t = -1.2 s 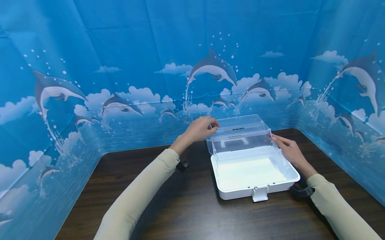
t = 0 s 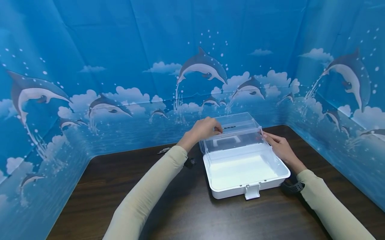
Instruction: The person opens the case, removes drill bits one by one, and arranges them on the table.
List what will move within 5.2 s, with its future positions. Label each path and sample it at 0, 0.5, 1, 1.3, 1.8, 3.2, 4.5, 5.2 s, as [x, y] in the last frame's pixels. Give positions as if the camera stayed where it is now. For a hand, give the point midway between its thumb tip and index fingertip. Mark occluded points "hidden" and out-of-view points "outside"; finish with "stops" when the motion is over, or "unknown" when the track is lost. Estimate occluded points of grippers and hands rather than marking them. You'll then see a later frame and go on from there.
dark twist drill bit: [227, 128] [225, 129] [224, 129] [223, 130] [217, 131] [173, 147] stops
left hand: [218, 134] [217, 134] [216, 131] [214, 130] [204, 134] [163, 152] [160, 150] [173, 131]

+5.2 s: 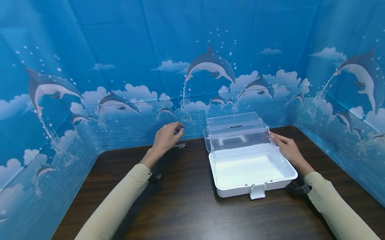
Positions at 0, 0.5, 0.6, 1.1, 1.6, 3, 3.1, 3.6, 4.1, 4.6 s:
black and silver twist drill bit: [232, 127] [232, 127] [232, 127] [232, 127] [232, 127] [230, 128] [228, 128] [216, 126] [196, 127] [181, 141]
left hand: [180, 128] [209, 123] [214, 123] [224, 127] [223, 130] [219, 129] [217, 128] [205, 128] [185, 130] [173, 143]

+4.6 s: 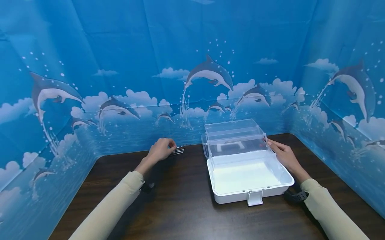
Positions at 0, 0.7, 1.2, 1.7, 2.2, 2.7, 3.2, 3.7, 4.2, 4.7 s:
left hand: [172, 148] [164, 157] [164, 157] [169, 148] [192, 134] [216, 134] [221, 140] [224, 138] stops

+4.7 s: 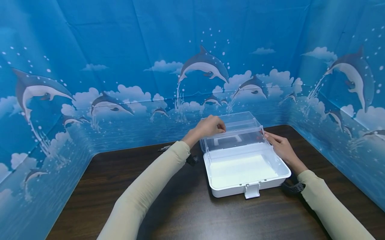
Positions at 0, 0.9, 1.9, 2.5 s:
thin silver drill bit: [230, 128] [215, 125] [176, 150] [172, 151]
left hand: [221, 133] [202, 127] [164, 152] [160, 154]

